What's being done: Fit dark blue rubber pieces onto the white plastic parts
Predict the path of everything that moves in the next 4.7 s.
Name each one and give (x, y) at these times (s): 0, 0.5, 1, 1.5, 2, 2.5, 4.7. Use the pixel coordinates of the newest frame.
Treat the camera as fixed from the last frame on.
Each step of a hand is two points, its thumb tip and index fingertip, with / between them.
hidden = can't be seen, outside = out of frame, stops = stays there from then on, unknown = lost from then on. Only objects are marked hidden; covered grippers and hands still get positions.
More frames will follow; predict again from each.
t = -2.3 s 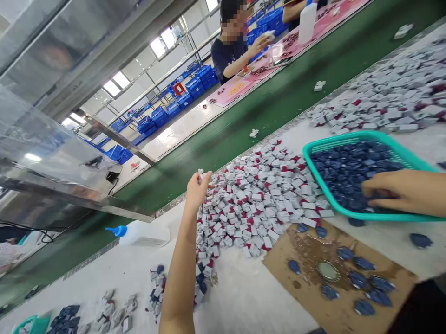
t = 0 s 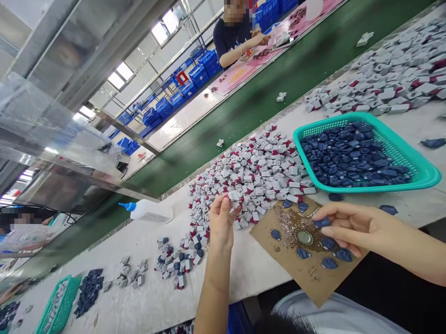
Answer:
white plastic part: (233, 197) (235, 212) (253, 227) (263, 233) (279, 243) (286, 249) hidden
dark blue rubber piece: (323, 222) (314, 218) (308, 229) (302, 239) (297, 237) (301, 250) hidden
left hand: (228, 196)/(228, 197) (233, 215)/(237, 217) (252, 229)/(252, 230) (266, 236)/(265, 227) (292, 255)/(277, 242) (299, 262)/(284, 255) (174, 169)/(171, 171)
right hand: (317, 222)/(312, 222) (309, 221)/(304, 212) unknown

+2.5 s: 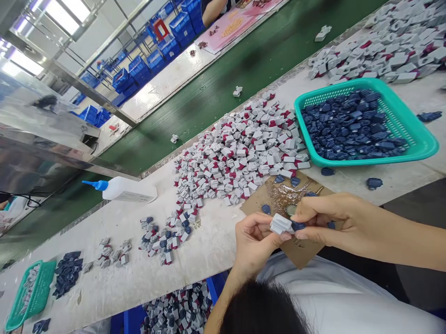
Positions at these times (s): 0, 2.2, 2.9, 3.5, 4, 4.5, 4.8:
white plastic part: (174, 139) hidden (247, 202) (265, 214) (260, 215) (261, 214) (264, 215)
dark blue rubber piece: hidden hidden hidden (305, 214) (292, 209) stops
left hand: (296, 237)/(278, 230) (153, 142)/(149, 145) (258, 207)/(249, 195) (272, 217)/(271, 210) (264, 218)/(265, 212) (263, 220)/(259, 209) (269, 223)/(260, 210)
right hand: (292, 237)/(302, 236) (320, 139)/(322, 139) unknown

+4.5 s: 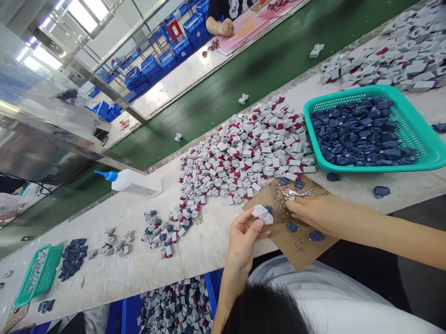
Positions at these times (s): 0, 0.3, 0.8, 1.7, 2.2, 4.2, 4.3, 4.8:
white plastic part: (263, 214) (265, 215) (276, 217) (282, 230) (280, 235) (192, 230) stops
dark blue rubber piece: (294, 212) (293, 211) (291, 217) (297, 232) hidden (194, 239) stops
white plastic part: (243, 98) (243, 98) (243, 98) (243, 98) (243, 98) hidden (177, 154) (251, 200)
dark blue rubber piece: hidden hidden hidden hidden hidden hidden (334, 149) (355, 210)
left hand: (265, 218)/(261, 208) (271, 221)/(262, 209) (282, 223)/(271, 210) (205, 309)/(202, 300) (290, 228)/(299, 232) unknown
right hand: (297, 211)/(296, 219) (290, 212)/(298, 215) (285, 217)/(297, 220) (296, 236)/(312, 242) (293, 211)/(290, 223) unknown

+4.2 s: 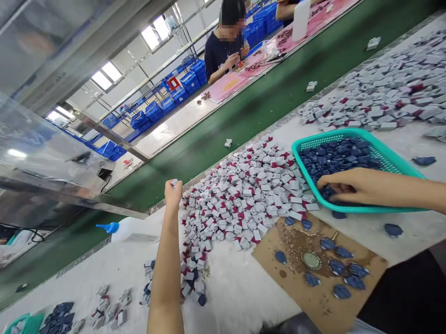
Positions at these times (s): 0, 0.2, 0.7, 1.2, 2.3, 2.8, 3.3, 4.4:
white plastic part: hidden (180, 196) (260, 250) (263, 254) (257, 253) (257, 252) (255, 253) (273, 271)
dark blue rubber piece: hidden (332, 186) (375, 274) outside outside (336, 297) (332, 267) (312, 263)

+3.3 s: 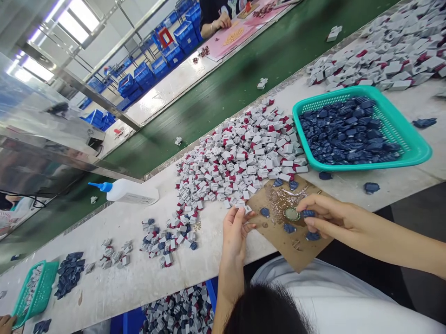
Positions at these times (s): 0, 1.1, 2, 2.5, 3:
white plastic part: (242, 208) (258, 218) (280, 236) (280, 239) (298, 249)
dark blue rubber piece: (308, 214) (294, 214) (296, 232) (285, 234) hidden
left hand: (246, 207)/(244, 209) (266, 222)/(254, 214) (289, 245)/(277, 229) (271, 228)/(280, 230) (293, 238)/(305, 248)
right hand: (302, 216)/(301, 217) (290, 217)/(300, 218) (288, 237)/(308, 242) (278, 229)/(287, 234) (261, 191)/(265, 240)

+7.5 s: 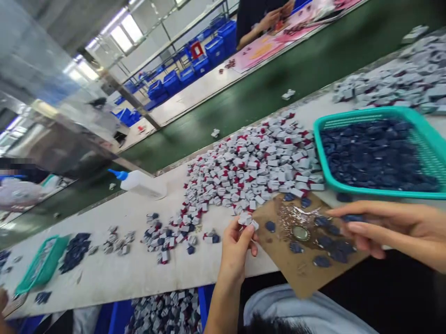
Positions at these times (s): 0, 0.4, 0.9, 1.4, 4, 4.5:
white plastic part: (247, 221) (273, 228) (262, 229) (278, 241) hidden hidden
dark blue rubber piece: hidden (316, 229) (294, 235) (299, 233) hidden hidden
left hand: (256, 221)/(253, 217) (286, 231)/(277, 222) (272, 232)/(266, 225) (295, 253)/(277, 232) unknown

